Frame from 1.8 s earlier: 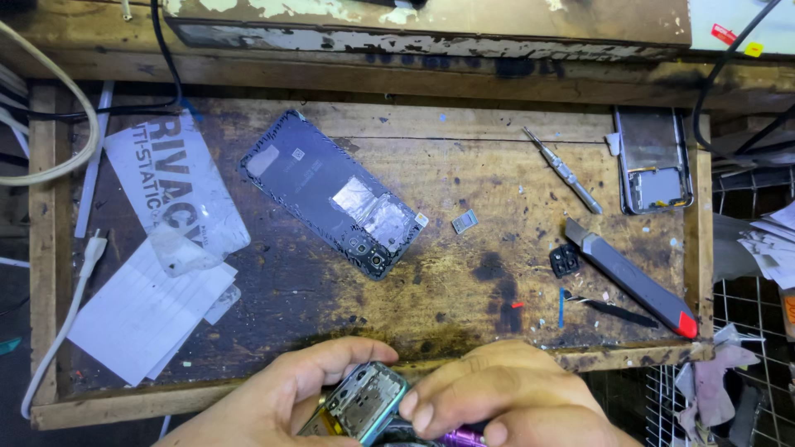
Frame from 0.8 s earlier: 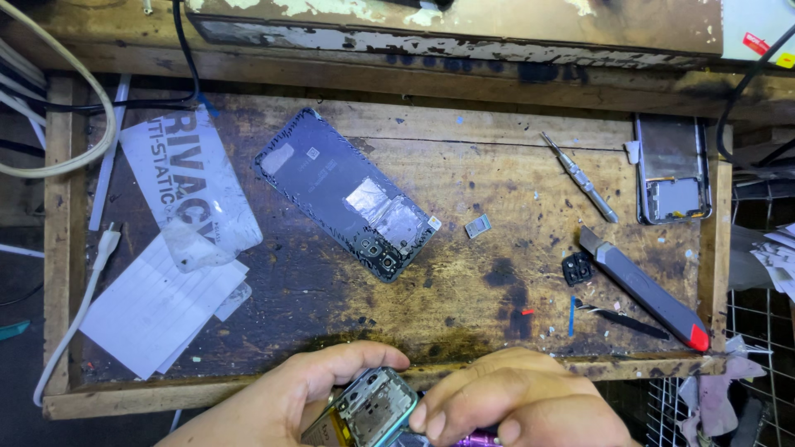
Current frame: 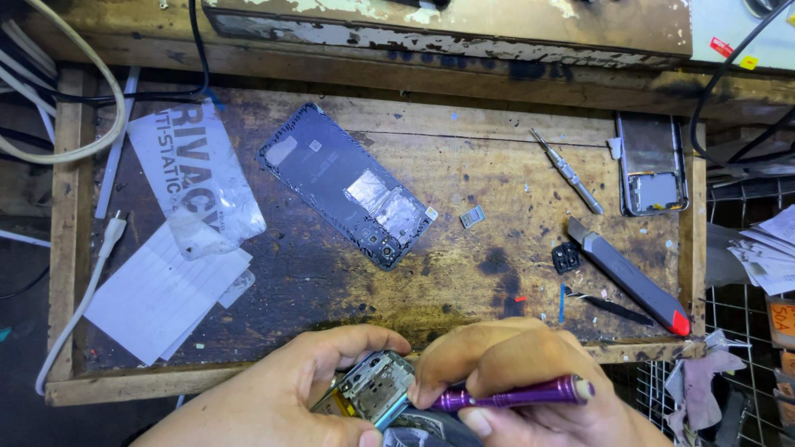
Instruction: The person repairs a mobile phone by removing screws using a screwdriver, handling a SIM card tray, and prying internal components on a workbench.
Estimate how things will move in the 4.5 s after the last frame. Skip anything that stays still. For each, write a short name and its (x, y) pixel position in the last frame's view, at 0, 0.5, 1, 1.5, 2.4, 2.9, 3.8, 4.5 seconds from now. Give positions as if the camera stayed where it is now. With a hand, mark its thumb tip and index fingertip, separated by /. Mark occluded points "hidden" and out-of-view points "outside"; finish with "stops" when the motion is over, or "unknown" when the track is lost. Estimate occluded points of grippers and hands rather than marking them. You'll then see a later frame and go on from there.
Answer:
purple screwdriver: (507, 396) (488, 433) (481, 440) (496, 433) (439, 439) (489, 430) (530, 435) (525, 427)
left hand: (377, 440)/(408, 363) (381, 440)/(409, 358) (381, 439)/(402, 359) (379, 440)/(403, 362) (381, 442)/(403, 359) (384, 438)/(416, 364) outside/(412, 375) outside/(426, 369)
right hand: (468, 414)/(476, 384) (473, 431)/(480, 420) outside/(466, 420) outside/(460, 410) outside (450, 444)/(455, 406) outside/(503, 408) (486, 445)/(502, 402)

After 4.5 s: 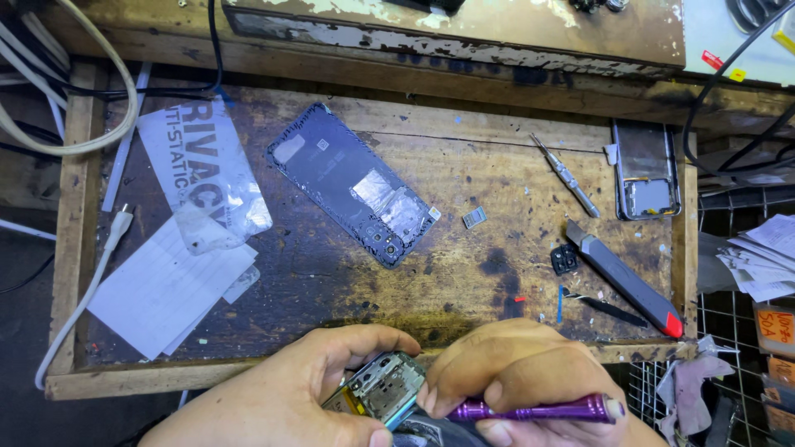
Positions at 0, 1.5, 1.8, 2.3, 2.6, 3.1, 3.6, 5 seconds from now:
teal phone with its back removed: (370, 400) (365, 397) (360, 390) (359, 376) stops
purple screwdriver: (528, 411) (626, 341) (579, 314) (532, 337) (529, 339) (527, 340) (520, 363) (516, 348)
left hand: (385, 439)/(424, 363) (391, 439)/(412, 347) (377, 424)/(398, 339) (383, 393)/(392, 328) (377, 393)/(390, 324) (380, 395)/(389, 326) (381, 396)/(395, 326) (374, 402)/(394, 334)
right hand: (489, 429)/(505, 387) (599, 366)/(601, 331) (560, 324)/(571, 300) (509, 347)/(530, 318) (508, 351)/(528, 320) (496, 351)/(522, 323) (479, 381)/(505, 350) (477, 367)/(486, 339)

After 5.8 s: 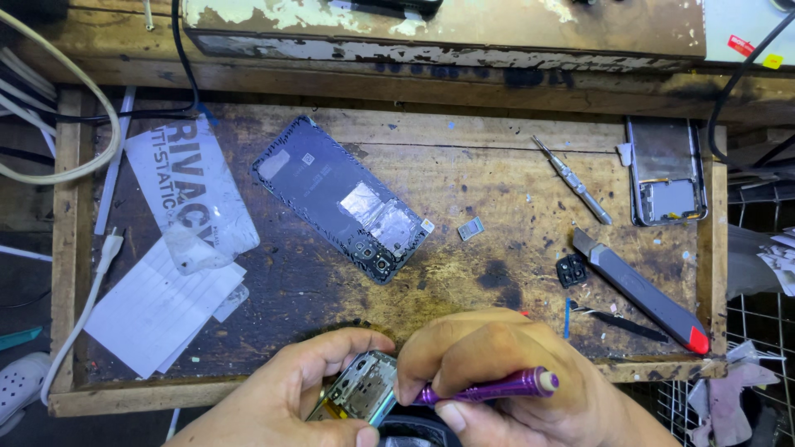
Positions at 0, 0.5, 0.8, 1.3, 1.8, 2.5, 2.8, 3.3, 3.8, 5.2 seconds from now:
teal phone with its back removed: (352, 404) (352, 403) (327, 391) (281, 368) (294, 389) (315, 393) (311, 401) (317, 399) (307, 406) (316, 413)
purple screwdriver: (482, 390) (605, 298) (533, 292) hidden hidden (533, 296) stops
small SIM card tray: (470, 228) (470, 228) (470, 228) (470, 228) (486, 254) (384, 330) (383, 328) (377, 323) (372, 331) (387, 350)
left hand: (369, 439)/(395, 358) (364, 431)/(387, 350) (355, 414)/(360, 309) (309, 355)/(240, 249) (327, 375)/(253, 263) (367, 375)/(240, 283) (366, 382)/(235, 294) (370, 383)/(238, 292) (366, 382)/(221, 308) (375, 401)/(272, 302)
right hand: (439, 407)/(444, 385) (561, 315)/(566, 282) (534, 327)/(537, 277) (473, 259)/(502, 231) (471, 256)/(489, 247) (377, 353)/(404, 345) (379, 352)/(404, 352) (381, 351)/(400, 346) (372, 361)/(376, 350) (399, 364)/(400, 355)

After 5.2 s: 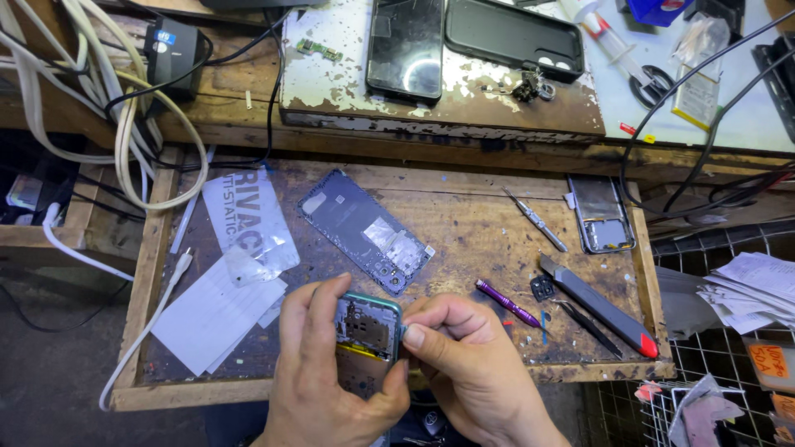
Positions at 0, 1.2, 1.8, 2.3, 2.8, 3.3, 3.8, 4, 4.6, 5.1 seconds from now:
teal phone with its back removed: (360, 360) (361, 357) (362, 353) (353, 352) (351, 352) (348, 343) (313, 348) (267, 365) (254, 424) outside
small SIM card tray: (405, 329) (402, 318) (402, 313) (394, 310) (393, 303) (390, 295) (406, 292) (435, 295) (449, 313) (445, 312)
left hand: (398, 364)/(338, 273) (394, 354)/(340, 268) (392, 354)/(343, 269) (380, 351)/(326, 266) (384, 338)/(326, 256) (379, 337)/(322, 254) (353, 321)/(309, 236) (270, 318)/(327, 251) (208, 348)/(339, 284) outside/(367, 438)
right hand: (416, 332)/(416, 327) (408, 323)/(405, 326) (403, 314)/(401, 323) (396, 315)/(391, 324) (395, 306)/(395, 317) (389, 306)/(391, 316) (421, 293)/(408, 291) (450, 296)/(442, 283) (452, 323)/(450, 304) (453, 324)/(451, 304)

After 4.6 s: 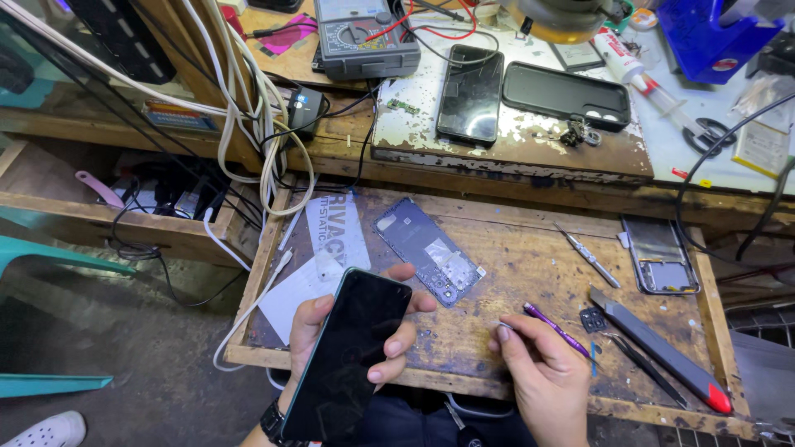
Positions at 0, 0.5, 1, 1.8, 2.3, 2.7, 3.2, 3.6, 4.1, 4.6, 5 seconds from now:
teal phone with its back removed: (347, 355) (353, 440) (347, 433) (396, 372) (404, 360) (423, 372) (427, 374) (426, 374) (438, 389) (442, 414) (449, 414)
small SIM card tray: (502, 324) (499, 322) (495, 344) (499, 352) stops
white charging cable: hidden hidden hidden outside outside outside (316, 443) (312, 444) (313, 441) (305, 446) outside
left hand: (325, 294)/(411, 269) (298, 413)/(425, 363) (306, 385)/(395, 326) (353, 365)/(390, 321) (414, 393)/(403, 364) (444, 423)/(393, 333) (446, 426)/(391, 335) (447, 429)/(388, 339) (447, 445)/(405, 354) (426, 426)/(416, 409) outside/(421, 431)
right hand: (505, 335)/(504, 318) (505, 335)/(505, 319) (485, 344)/(494, 328) (439, 406)/(413, 381) (438, 390)/(423, 375) (462, 380)/(454, 367) (468, 378)/(464, 376) (469, 381)/(460, 373) (477, 368)/(476, 332) (475, 387)/(474, 352) (520, 366)/(519, 332)

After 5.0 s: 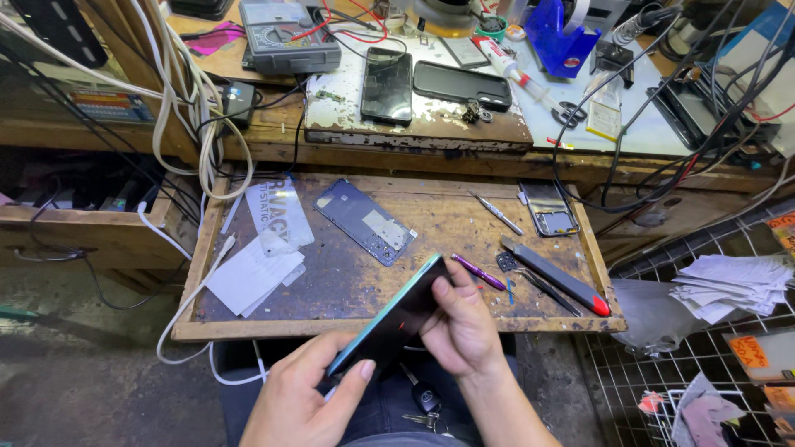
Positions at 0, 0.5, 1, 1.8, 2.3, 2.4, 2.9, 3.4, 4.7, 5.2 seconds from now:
teal phone with its back removed: (389, 325) (426, 302) (436, 307) (411, 345) (415, 350) (415, 355) (402, 376) (385, 388) (343, 366) (342, 356)
white charging cable: (328, 394) (355, 366) (369, 378) (259, 358) (262, 372) (261, 375) (273, 370) (273, 367) (312, 445) (307, 438)
left hand: (369, 365)/(366, 338) (372, 368)/(363, 353) (383, 381)/(370, 368) (352, 391)/(345, 378) (368, 393)/(373, 361) (378, 406)/(380, 367) (396, 419)/(387, 387) (396, 423)/(397, 352) (338, 338)/(372, 333) (323, 334)/(360, 345)
right hand: (441, 284)/(438, 259) (473, 267)/(461, 249) (481, 272)/(471, 249) (480, 327)/(479, 302) (469, 341)/(461, 324) (466, 338)/(458, 327) (434, 357)/(421, 330) (432, 361)/(415, 330) (373, 348)/(358, 309) (371, 358)/(356, 321)

